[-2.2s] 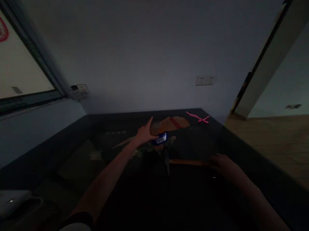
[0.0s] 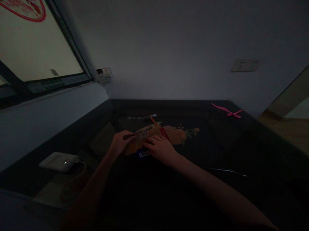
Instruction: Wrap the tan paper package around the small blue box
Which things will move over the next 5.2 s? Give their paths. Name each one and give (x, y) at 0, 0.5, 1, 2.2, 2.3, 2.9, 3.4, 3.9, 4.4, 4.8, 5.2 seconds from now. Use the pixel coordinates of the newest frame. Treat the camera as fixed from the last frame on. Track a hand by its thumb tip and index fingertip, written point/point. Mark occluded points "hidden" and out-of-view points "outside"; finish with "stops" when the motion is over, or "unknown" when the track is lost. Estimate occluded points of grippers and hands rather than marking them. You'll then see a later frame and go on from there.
left hand: (136, 135)/(135, 136) (125, 128)/(125, 129) (114, 157)/(113, 159) (113, 143)/(113, 143) (119, 138)/(119, 137) (139, 133)/(138, 133) (134, 128)/(133, 128) (109, 157)/(111, 155) (110, 161)/(113, 158) (108, 157)/(111, 153) (116, 143)/(118, 140)

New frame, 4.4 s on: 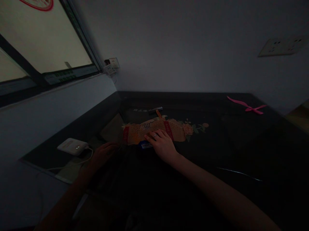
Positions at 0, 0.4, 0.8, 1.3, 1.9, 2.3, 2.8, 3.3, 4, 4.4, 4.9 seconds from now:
left hand: (114, 150)/(118, 148) (113, 146)/(116, 143) (119, 134)/(121, 131) (146, 127)/(145, 127) (144, 125)/(144, 125) (132, 120)/(131, 120) (118, 139)/(116, 140) (120, 141)/(120, 139) (149, 127)/(148, 123) (149, 125)/(149, 126) (139, 116)/(140, 118)

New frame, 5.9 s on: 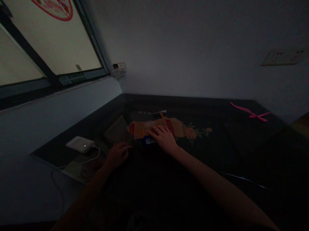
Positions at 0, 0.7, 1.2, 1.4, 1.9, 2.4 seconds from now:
tan paper package with red stripes: (155, 128) (149, 119) stops
small blue box: (149, 141) (142, 130) (145, 130) stops
left hand: (127, 151)/(132, 147) (134, 147)/(137, 138) (130, 149)/(133, 146) (133, 150)/(135, 144) (142, 145)/(146, 137) (193, 200)/(184, 194)
right hand: (155, 136)/(147, 131) (145, 131)/(139, 125) (140, 149)/(139, 144) (142, 150)/(140, 145) (189, 170)/(182, 170) (192, 175)/(188, 180)

